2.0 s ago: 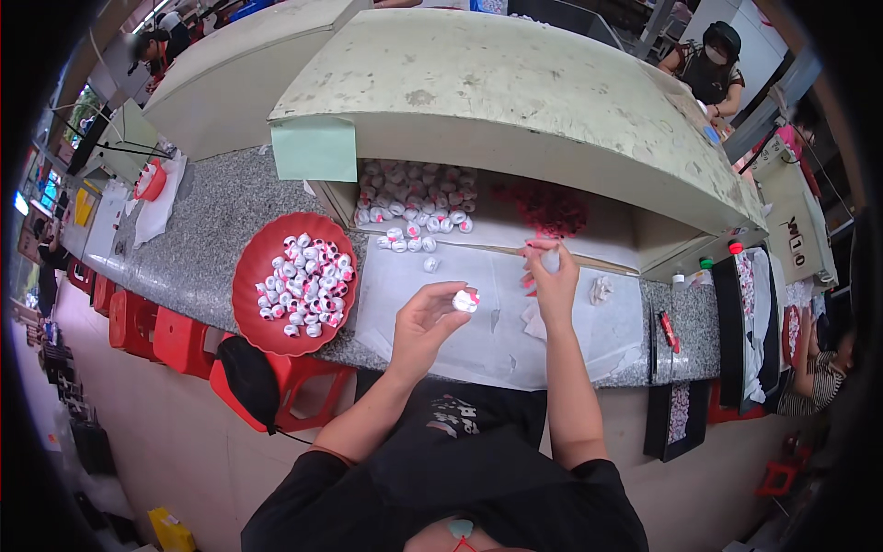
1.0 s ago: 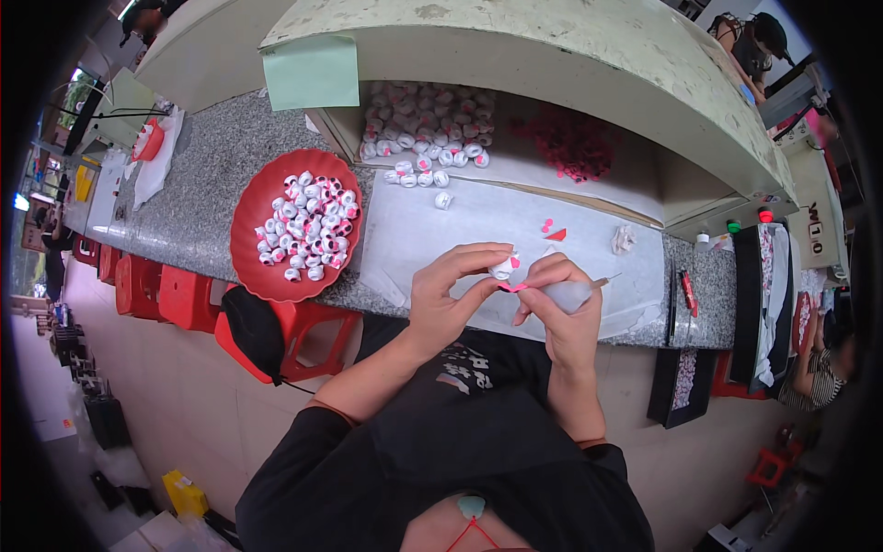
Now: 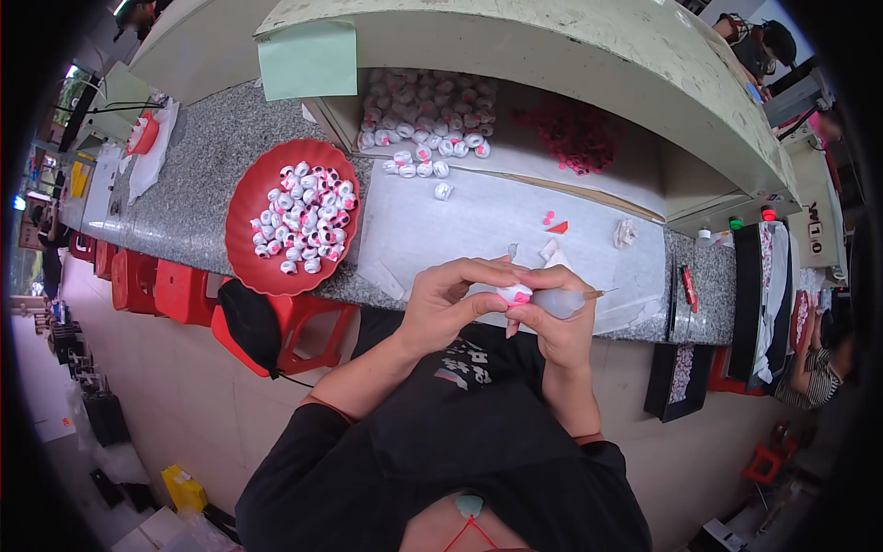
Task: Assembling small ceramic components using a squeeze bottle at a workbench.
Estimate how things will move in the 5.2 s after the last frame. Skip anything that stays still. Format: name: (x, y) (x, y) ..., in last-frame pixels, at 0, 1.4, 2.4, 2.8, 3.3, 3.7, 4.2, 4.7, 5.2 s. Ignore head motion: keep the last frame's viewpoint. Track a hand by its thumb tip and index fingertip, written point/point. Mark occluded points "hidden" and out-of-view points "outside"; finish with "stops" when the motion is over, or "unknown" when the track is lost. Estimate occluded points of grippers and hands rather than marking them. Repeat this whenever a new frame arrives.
translucent squeeze bottle: (559, 301) (559, 272) (622, 291) (574, 336) (570, 336) (569, 337) (562, 338) (560, 338) (618, 252)
white and pink figurine head: (443, 190) (443, 190) (490, 250) (489, 257) (493, 260) (499, 265) (498, 267) (494, 267) (439, 225)
left hand: (499, 311)/(510, 285) (326, 230)/(322, 212) (488, 270)/(493, 239) (487, 280)/(489, 238) (490, 279)/(494, 241) (494, 285)/(501, 243) (493, 291)/(507, 251) (490, 288)/(504, 253) (442, 244)/(430, 201)
right hand: (512, 309)/(517, 280) (525, 284)/(535, 238) (620, 304)/(637, 279) (528, 354)/(595, 331) (524, 352)/(590, 331) (526, 350)/(591, 330) (520, 351)/(578, 332) (517, 349)/(576, 330) (598, 258)/(617, 246)

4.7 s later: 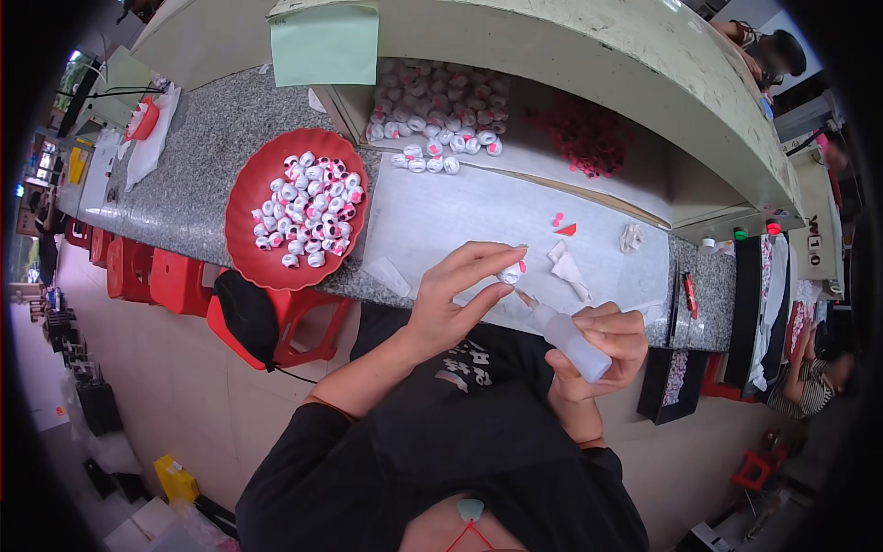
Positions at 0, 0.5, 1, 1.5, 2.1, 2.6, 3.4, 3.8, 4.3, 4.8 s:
translucent squeeze bottle: (575, 345) (629, 259) (549, 222) (559, 259) (569, 286) (551, 300) (555, 302) (548, 309) (517, 278) (556, 280)
white and pink figurine head: (510, 270) (453, 224) (432, 219) (506, 267) (508, 264) (507, 277) (511, 291) (501, 301) (370, 222) hidden
white and pink figurine head: (413, 152) (413, 152) (413, 152) (413, 152) (413, 152) (413, 152) (413, 152) (413, 152) (413, 152) (448, 185)
small pink bow piece: (557, 219) (557, 219) (545, 238) (529, 259) (518, 281) (514, 284) (517, 295) (506, 305) hidden hidden
left hand: (503, 290)/(520, 256) (454, 243)/(444, 199) (430, 239)/(424, 206) (499, 285)/(500, 250) (493, 279)/(502, 248) (498, 291)/(504, 259) (497, 304)/(507, 276) (494, 317)/(501, 291) (380, 242)/(371, 219) (412, 159)/(405, 148)
right hand: (531, 354)/(591, 338) (609, 263)/(627, 253) (556, 231)/(559, 218) (527, 258)/(528, 254) (525, 284)/(535, 280) (512, 301)/(527, 269) (510, 305)/(512, 272) (508, 316)/(508, 286) (477, 290)/(486, 225) (546, 296)/(554, 259)

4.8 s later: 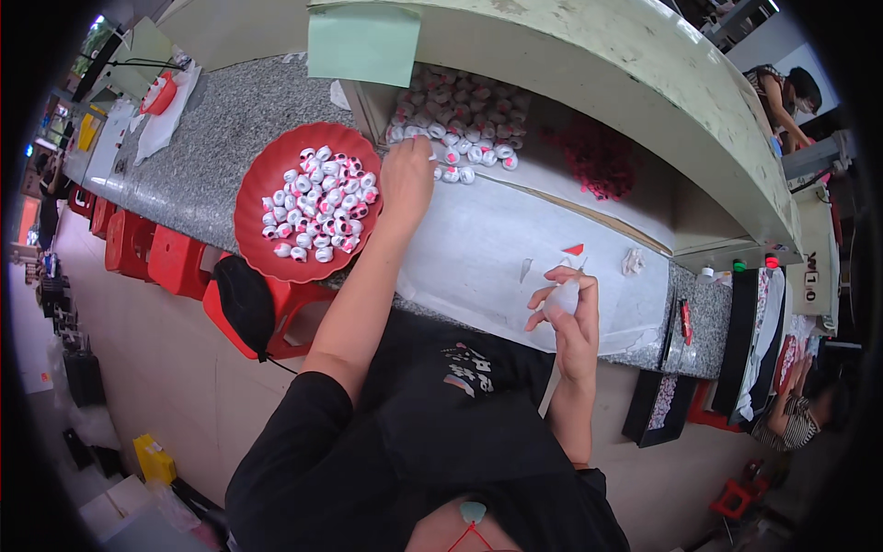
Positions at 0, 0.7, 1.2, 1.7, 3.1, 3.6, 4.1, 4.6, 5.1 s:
translucent squeeze bottle: (563, 297) (617, 361) (595, 371) (599, 373) (590, 202) (610, 260) (576, 298) (567, 317) (572, 327)
white and pink figurine head: (468, 195) (534, 276) (533, 283) (536, 288) (454, 229) (491, 238) (524, 275) (526, 300) (532, 312)
small pink bow piece: hidden hidden hidden hidden hidden (571, 234) (526, 284) (531, 304) (538, 317)
left hand: (431, 164)/(426, 152) (526, 297)/(528, 255) (527, 304)/(529, 266) (528, 308)/(531, 270) (453, 250)/(446, 213) (488, 259)/(488, 224) (512, 290)/(523, 264) (512, 314)/(524, 284) (517, 323)/(528, 303)
right hand: (552, 311)/(563, 276) (579, 370)/(633, 358) (551, 380)/(611, 366) (562, 378)/(614, 367) (591, 207)/(598, 187) (579, 246)/(586, 243) (534, 289)/(545, 285) (519, 317)/(530, 284) (523, 329)/(534, 304)

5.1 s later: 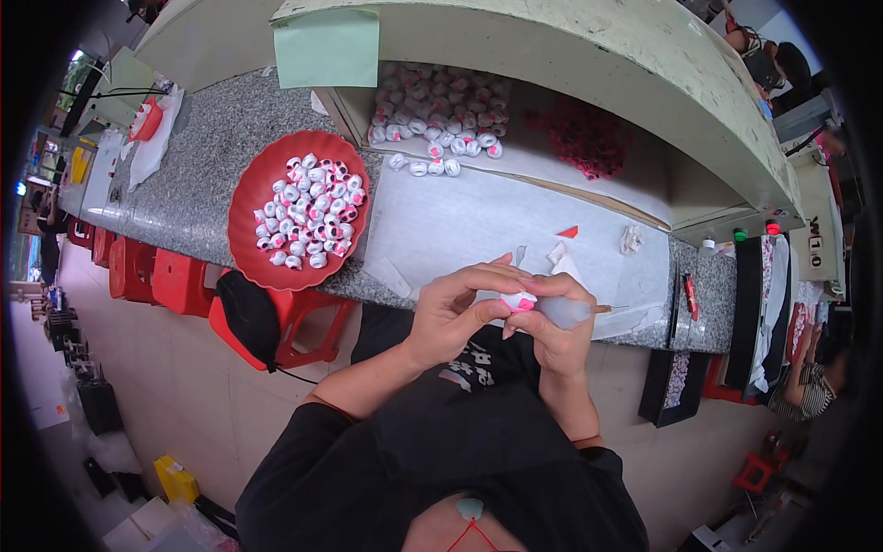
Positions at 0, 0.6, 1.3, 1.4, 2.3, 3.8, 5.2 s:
translucent squeeze bottle: (563, 310) (560, 312) (557, 269) (566, 276) (619, 319) (584, 356) (621, 205)
white and pink figurine head: (487, 139) (487, 139) (487, 139) (487, 139) (510, 249) (511, 266) (430, 210)
left hand: (504, 312)/(513, 290) (507, 318)/(512, 290) (405, 196)/(404, 176) (470, 173)/(470, 156) (507, 268)/(508, 236) (510, 290)/(509, 245) (434, 230)/(419, 192)
right hand: (512, 317)/(522, 291) (519, 316)/(521, 287) (538, 279)/(555, 234) (554, 283)/(565, 247) (601, 332)/(638, 312) (545, 364)/(602, 353) (604, 209)/(615, 193)

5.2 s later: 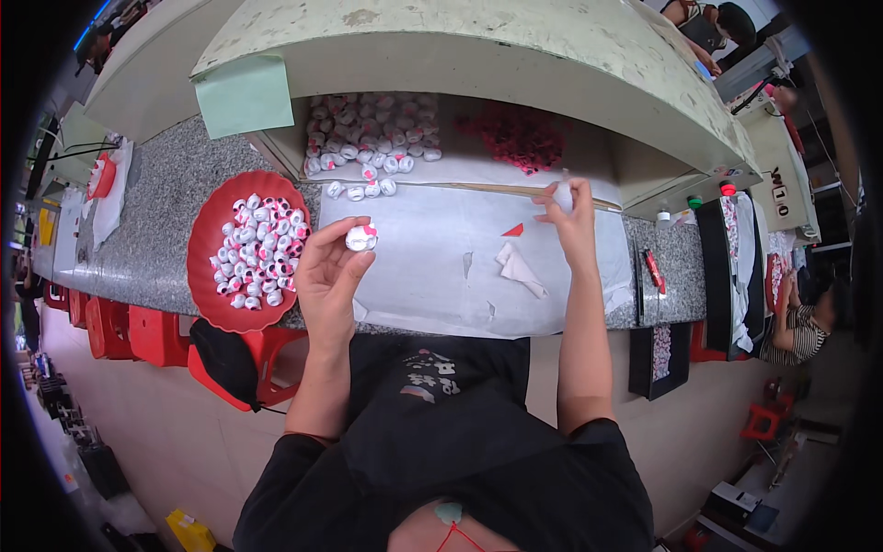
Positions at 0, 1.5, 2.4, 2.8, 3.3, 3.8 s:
translucent squeeze bottle: (563, 196) (508, 286) (513, 305) (508, 302) (468, 294) (527, 271)
white and pink figurine head: (362, 237) (442, 277) (459, 299) (455, 296) (408, 293) hidden
small pink bow piece: hidden (452, 283) (471, 303) (469, 297) (424, 291) hidden
left hand: (369, 256)/(349, 222) (439, 289)/(444, 264) (450, 314)/(449, 290) (450, 313)/(453, 282) (413, 305)/(411, 283) (436, 170)/(436, 156)
right hand: (546, 203)/(555, 186) (463, 288)/(472, 279) (464, 317)/(473, 287) (461, 309)/(462, 276) (436, 304)/(438, 267) (521, 281)/(529, 255)

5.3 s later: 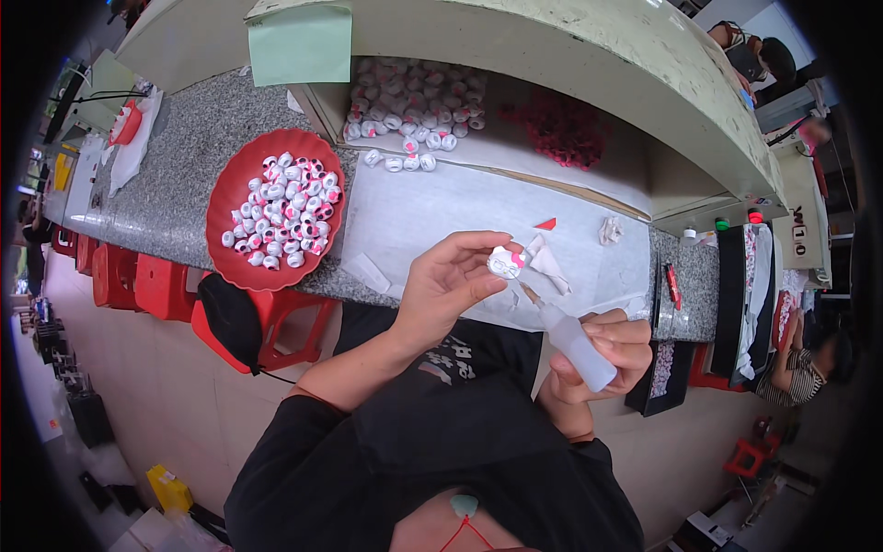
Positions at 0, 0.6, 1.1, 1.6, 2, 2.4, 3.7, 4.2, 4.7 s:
translucent squeeze bottle: (579, 351) (576, 353) (576, 353) (570, 355) (572, 342) (596, 194) (559, 285) (541, 298) (550, 300)
white and pink figurine head: (506, 261) (503, 261) (506, 268) (509, 274) (499, 264) (416, 212) (495, 264) (494, 279) (502, 291)
small pink bow piece: hidden hidden hidden hidden hidden hidden (502, 273) (501, 284) (510, 295)
left hand: (501, 285)/(504, 237) (498, 286)/(501, 240) (501, 292)/(505, 247) (504, 299)/(513, 259) (490, 285)/(495, 246) (418, 235)/(404, 196) (484, 275)/(493, 252) (480, 295)/(491, 264) (487, 306)/(501, 280)
right hand: (532, 361)/(599, 347) (531, 362)/(596, 350) (530, 363)/(594, 351) (531, 364)/(587, 349) (544, 345)/(593, 334) (581, 197)/(591, 183) (513, 281)/(520, 273) (493, 303)/(503, 267) (500, 309)/(507, 278)

